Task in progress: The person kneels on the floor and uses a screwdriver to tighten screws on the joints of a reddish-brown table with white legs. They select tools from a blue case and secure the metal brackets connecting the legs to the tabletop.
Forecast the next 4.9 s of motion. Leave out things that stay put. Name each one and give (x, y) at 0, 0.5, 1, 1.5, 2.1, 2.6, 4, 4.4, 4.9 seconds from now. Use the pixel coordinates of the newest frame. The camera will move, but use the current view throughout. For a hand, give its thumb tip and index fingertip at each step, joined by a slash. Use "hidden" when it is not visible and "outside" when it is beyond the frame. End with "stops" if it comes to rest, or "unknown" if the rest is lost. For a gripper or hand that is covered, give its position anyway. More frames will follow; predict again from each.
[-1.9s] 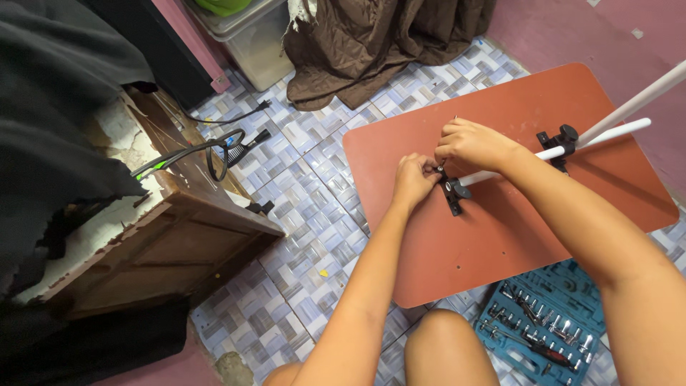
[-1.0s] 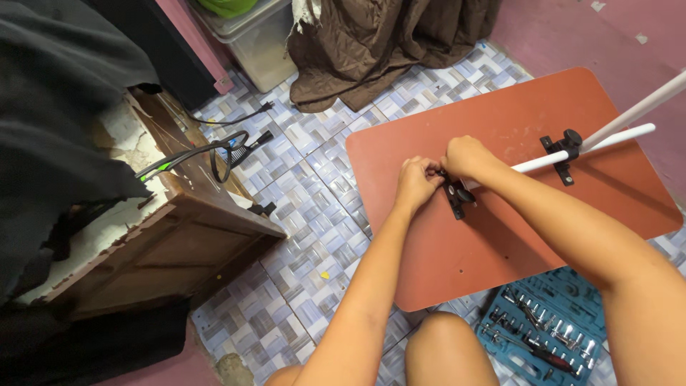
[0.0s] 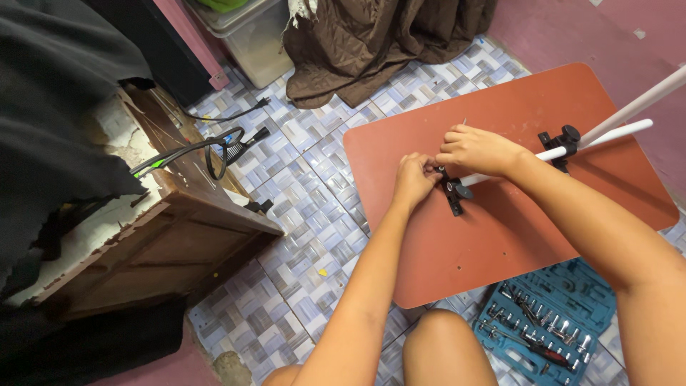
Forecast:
small metal screwdriver: (452, 144) (445, 159) (451, 155) (447, 159) (441, 157) (448, 155) (448, 144) (443, 156) (445, 162)
right hand: (455, 162)/(447, 161) (447, 169)/(450, 161) (446, 159)/(453, 159) (452, 168)/(448, 163) (442, 165)/(450, 162) (454, 162)/(450, 155) (453, 176)/(448, 170) (441, 162)/(447, 163) (453, 164)/(451, 161)

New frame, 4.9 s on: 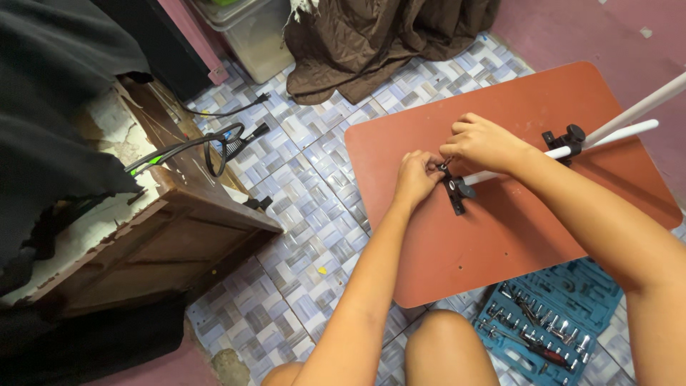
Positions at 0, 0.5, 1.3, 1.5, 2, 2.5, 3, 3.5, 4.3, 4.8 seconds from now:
small metal screwdriver: (449, 159) (456, 139) (456, 143) (452, 157) (455, 138) (453, 145) (450, 151) (451, 135) (450, 156) (453, 161)
right hand: (457, 160)/(455, 157) (460, 173)/(459, 170) (450, 154)/(453, 146) (457, 165)/(453, 162) (465, 176)/(453, 170) (449, 167)/(455, 161) (449, 159)/(453, 150) (457, 172)/(452, 167) (445, 166)/(453, 157) (457, 169)/(456, 161)

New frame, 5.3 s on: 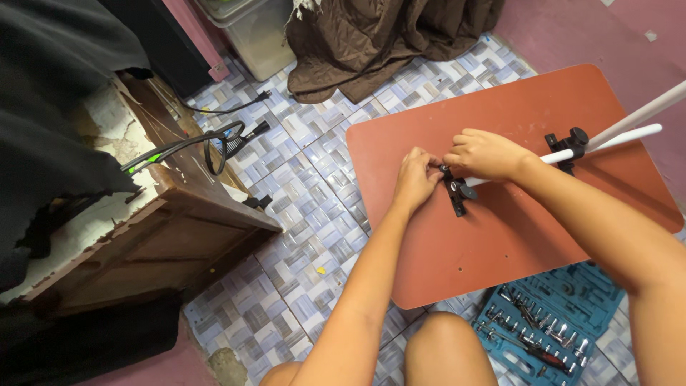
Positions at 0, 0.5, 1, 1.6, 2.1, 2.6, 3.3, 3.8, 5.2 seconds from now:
small metal screwdriver: (450, 159) (448, 166) (448, 162) (453, 166) hidden hidden hidden hidden (526, 192)
left hand: (442, 176)/(437, 165) (442, 175)/(440, 165) (444, 169)/(441, 164) (446, 172)/(446, 164) (447, 175)/(448, 164) (442, 177)/(442, 170) (441, 167)/(439, 155) (441, 159)/(440, 150) (442, 164)/(444, 162)
right hand: (454, 173)/(458, 167) (448, 168)/(458, 168) (448, 168)/(457, 165) (460, 173)/(462, 163) (464, 177)/(459, 171) (440, 175)/(446, 179) (449, 162)/(453, 151) (450, 155)/(456, 153) (510, 198)/(517, 180)

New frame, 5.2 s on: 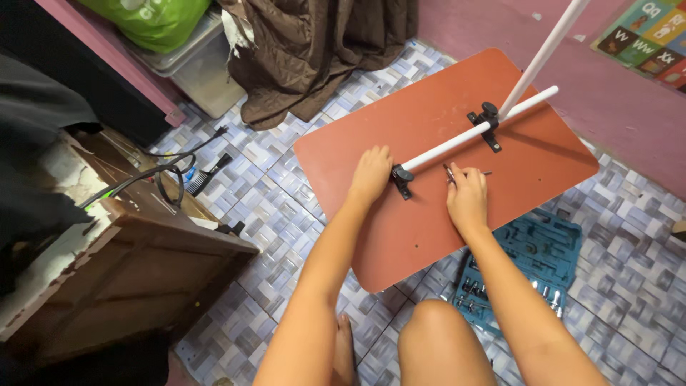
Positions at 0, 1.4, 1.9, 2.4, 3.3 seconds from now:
small metal screwdriver: (463, 175) (391, 162) (395, 144) (535, 271) hidden
left hand: (386, 167)/(387, 165) (390, 172)/(385, 164) (389, 173)/(388, 167) (392, 191)/(389, 168) (379, 180)/(363, 155)
right hand: (451, 183)/(453, 166) (394, 166)/(399, 161) (403, 144)/(401, 142) (525, 260)/(526, 259) (531, 209)/(540, 199)

